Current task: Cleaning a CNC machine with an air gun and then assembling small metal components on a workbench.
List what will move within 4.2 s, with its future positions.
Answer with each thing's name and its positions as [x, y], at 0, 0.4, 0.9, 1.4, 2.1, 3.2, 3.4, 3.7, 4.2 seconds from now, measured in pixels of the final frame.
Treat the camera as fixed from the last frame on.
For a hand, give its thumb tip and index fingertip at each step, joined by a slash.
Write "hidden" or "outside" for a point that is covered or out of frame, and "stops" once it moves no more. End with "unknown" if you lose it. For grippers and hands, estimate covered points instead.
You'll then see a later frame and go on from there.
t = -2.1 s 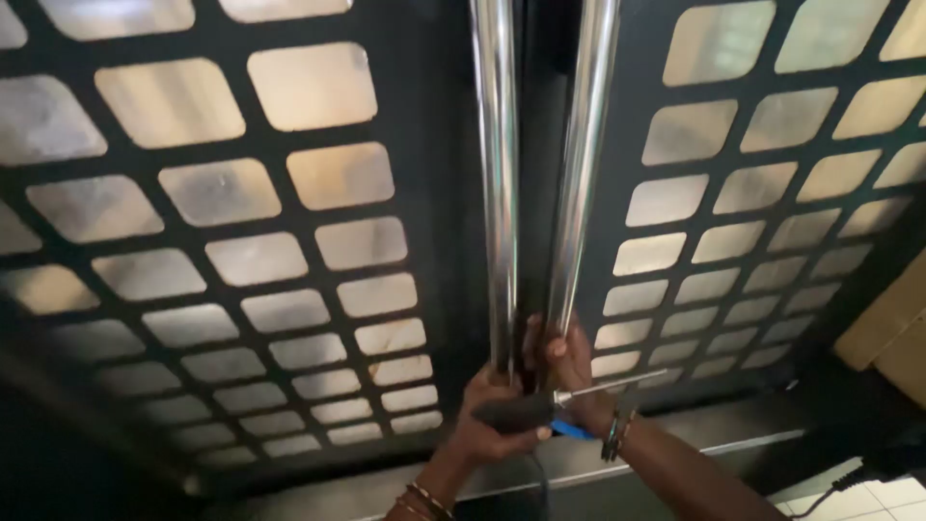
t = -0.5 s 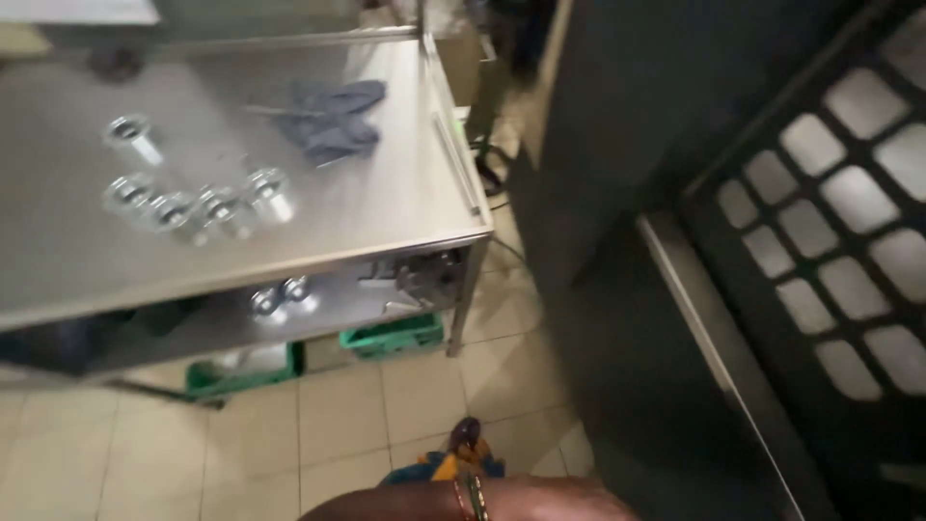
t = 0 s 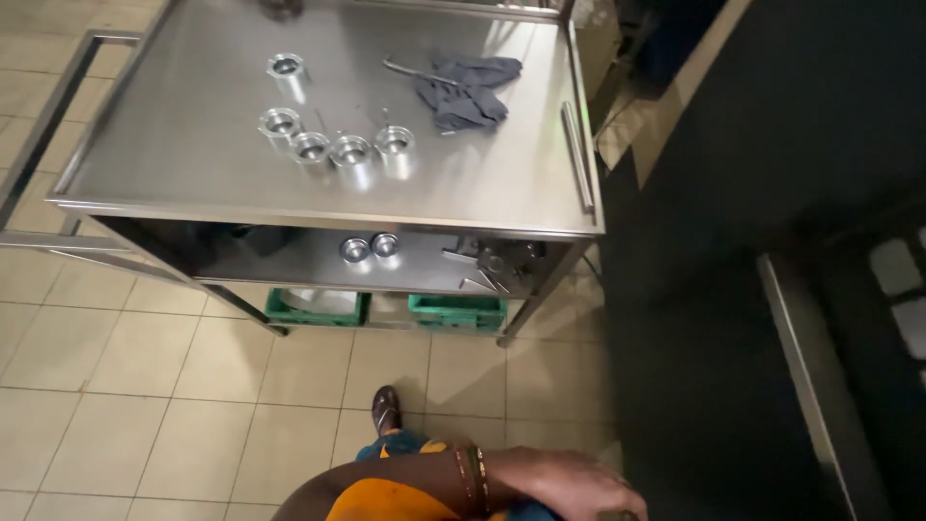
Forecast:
machined metal ring: [394, 142] [394, 142] [394, 142] [357, 99] [327, 14] [332, 38] [339, 61] [339, 57] [348, 62]
slim metal thread gauge: [386, 119] [386, 119] [386, 119] [365, 66] [343, 12] [355, 54] [330, 7] [351, 32] outside
left hand: outside/[641, 520] [565, 437]/[587, 411] [457, 233]/[468, 227] [396, 178]/[388, 160] [393, 131]/[385, 123] [392, 150]/[381, 140] [389, 150]/[383, 152] stops

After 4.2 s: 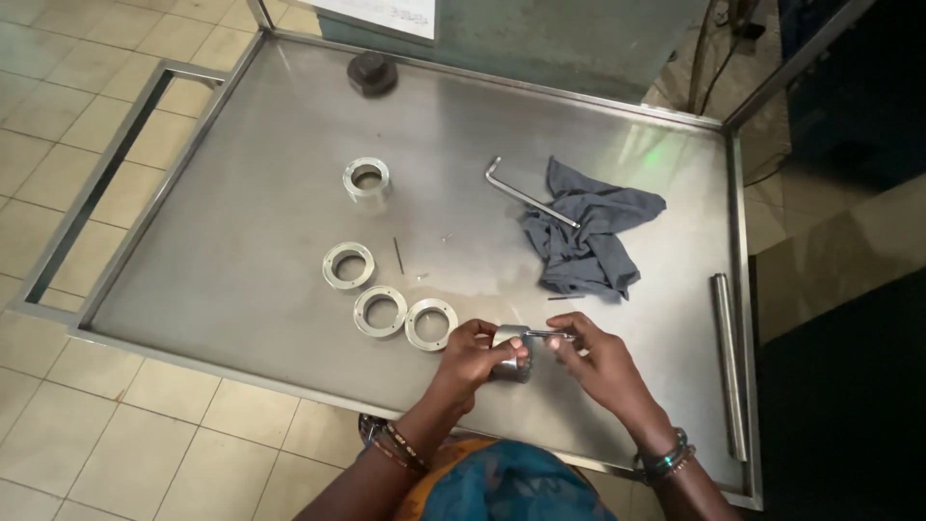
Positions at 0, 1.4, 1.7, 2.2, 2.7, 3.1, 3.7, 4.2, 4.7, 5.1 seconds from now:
machined metal ring: [511, 352] [512, 354] [513, 355] [509, 342] [508, 339] [514, 340] [513, 341] [510, 339] [500, 331] [492, 333]
slim metal thread gauge: [550, 334] [545, 333] [547, 337] [543, 339] [544, 340] [544, 346] [554, 346] [548, 340] [537, 333] [528, 327]
right hand: [549, 343]/[547, 326] [550, 343]/[548, 333] [551, 347]/[547, 336] [550, 341]/[558, 329] [563, 337]/[549, 349] [555, 344]/[549, 360] [544, 351]/[554, 340] [544, 338]/[549, 328] [538, 334]/[544, 325] [533, 339]/[538, 328]

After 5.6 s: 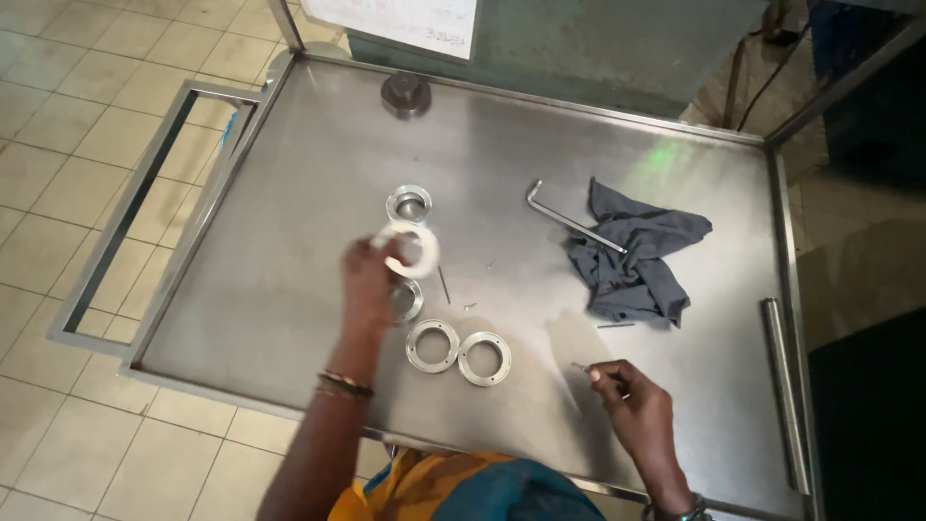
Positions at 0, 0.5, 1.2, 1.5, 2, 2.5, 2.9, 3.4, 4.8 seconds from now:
machined metal ring: [411, 250] [334, 242] stops
machined metal ring: [408, 204] [408, 204] [433, 206] [481, 267] [546, 377] [556, 387] [559, 390] [555, 388] [585, 407]
left hand: [390, 240]/[391, 239] [326, 235]/[318, 233] [419, 201]/[413, 185] [473, 264]/[476, 264] [538, 350]/[540, 357] [548, 358]/[550, 369] [552, 362]/[553, 368] [553, 367]/[548, 366] [554, 370]/[563, 377]
right hand: [594, 374]/[594, 371] [577, 379]/[583, 371] [588, 386]/[592, 377] [588, 367]/[591, 352] [584, 360]/[583, 348] [591, 364]/[591, 352] [595, 364]/[600, 360] [598, 375]/[601, 363] [612, 375]/[597, 350]

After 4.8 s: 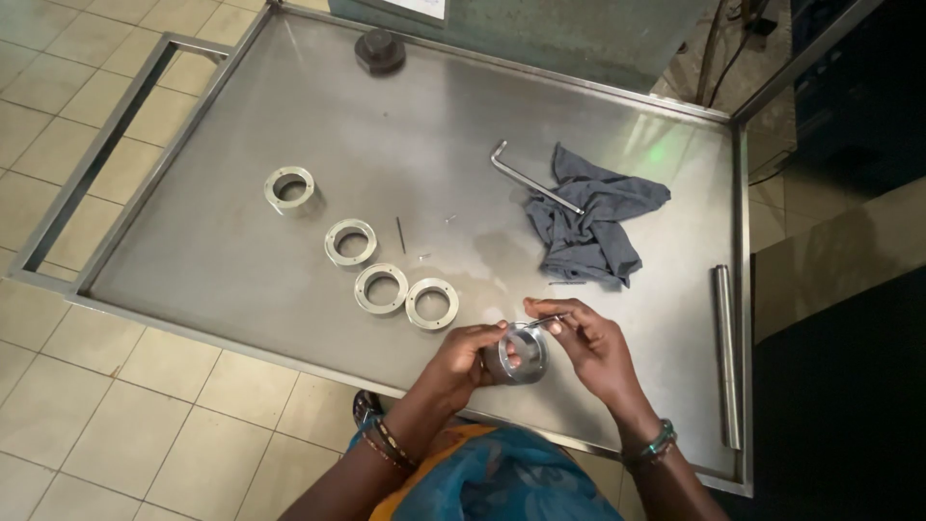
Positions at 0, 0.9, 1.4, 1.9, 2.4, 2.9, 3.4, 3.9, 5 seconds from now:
machined metal ring: [519, 355] [522, 354] [519, 354] [515, 355] [513, 355] [509, 357] [504, 371] [499, 375] [484, 354]
slim metal thread gauge: [544, 321] [537, 309] [533, 309] [529, 309] [527, 314] [521, 321] [520, 341] [520, 344] [504, 327]
left hand: [500, 325]/[510, 335] [497, 326]/[508, 330] [492, 328]/[506, 326] [490, 328]/[502, 327] [488, 328]/[501, 331] [486, 328]/[497, 338] [485, 339]/[493, 356] [478, 344]/[487, 361] [463, 327]/[472, 341]
right hand: [548, 326]/[537, 302] [528, 320]/[525, 310] [522, 314]/[534, 310] [518, 320]/[532, 308] [519, 329]/[515, 306] [563, 292]/[553, 283] [564, 286]/[565, 282] [486, 260]/[482, 252] [455, 238]/[439, 222]

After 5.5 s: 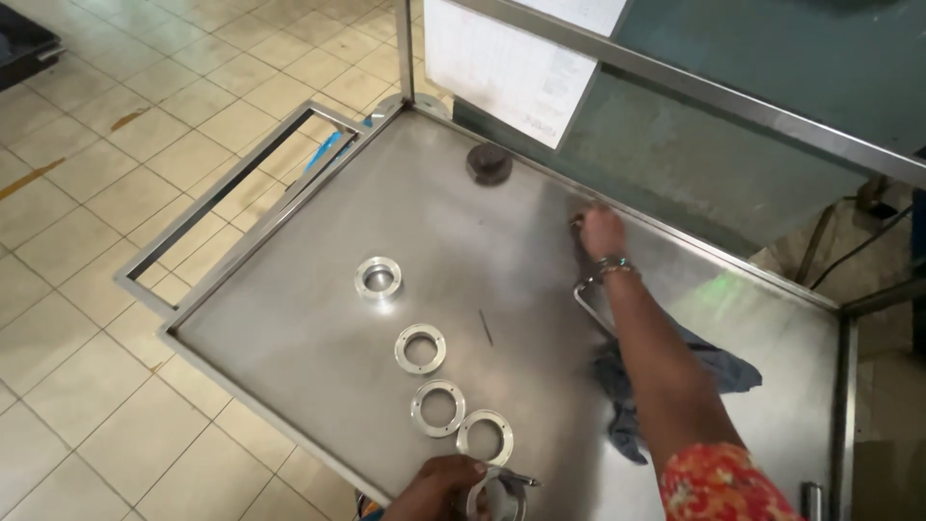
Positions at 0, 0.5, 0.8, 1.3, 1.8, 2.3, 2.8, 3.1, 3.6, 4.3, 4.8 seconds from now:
machined metal ring: [498, 499] [502, 502] [506, 514] outside [529, 520] [539, 515] [545, 502] [546, 500] [551, 518] stops
slim metal thread gauge: [521, 479] [527, 477] [533, 490] [560, 500] [556, 495] [567, 489] [571, 469] [578, 468] [583, 481] [580, 492] [573, 469]
large L-shaped hex key: [596, 317] [602, 311] [742, 313] [761, 472] [760, 485] stops
dark grey cloth: [658, 379] [658, 379] [658, 379] [658, 379] [625, 350] [765, 336] [796, 377] [803, 398] stops
left hand: [476, 468]/[478, 475] [487, 462]/[488, 479] [492, 472]/[496, 486] [517, 481]/[519, 497] [513, 477]/[515, 493] [522, 473]/[526, 481] [523, 462]/[530, 476] [524, 462]/[535, 477] [528, 475]/[541, 485] stops
right hand: [579, 223]/[584, 220] [590, 314]/[608, 309] [717, 314]/[724, 297] [760, 444]/[774, 449] [574, 334]/[606, 303] [744, 311]/[767, 292] [748, 360]/[747, 349] [580, 474]/[561, 449] [579, 490]/[569, 472] [570, 502]/[568, 463] [565, 484]/[569, 452]

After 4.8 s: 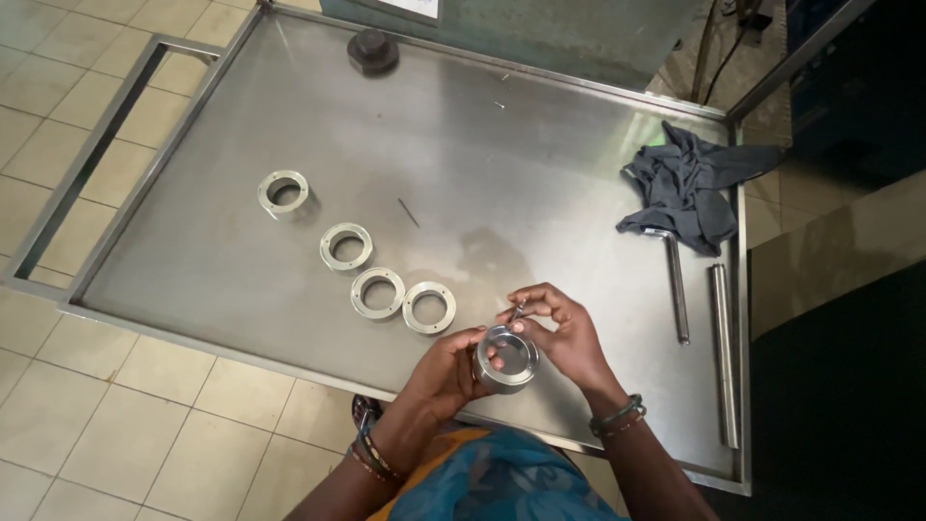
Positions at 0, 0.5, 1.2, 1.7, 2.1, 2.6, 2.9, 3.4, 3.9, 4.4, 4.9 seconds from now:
machined metal ring: [506, 357] [500, 348] [504, 345] [501, 353] [498, 352] [495, 351] [496, 352] [495, 354] [493, 345] stops
slim metal thread gauge: [517, 311] [526, 315] [536, 366] [536, 341] [542, 335] [530, 333] [532, 330] [538, 334] [528, 325] stops
left hand: [479, 331]/[494, 339] [490, 335]/[492, 332] [510, 374]/[510, 337] [508, 345]/[505, 335] [508, 343]/[502, 336] [501, 339]/[498, 336] [498, 337]/[496, 334] [498, 337]/[496, 335] [498, 331]/[496, 326] [493, 326]/[491, 325] [493, 325]/[489, 323]
right hand: [513, 325]/[511, 299] [524, 318]/[518, 310] [545, 356]/[544, 387] [536, 344]/[526, 331] [536, 344]/[536, 326] [538, 345]/[533, 334] [539, 339]/[536, 329] [540, 344]/[537, 329] [541, 329]/[540, 327] [538, 321]/[539, 320] [532, 328]/[533, 316]

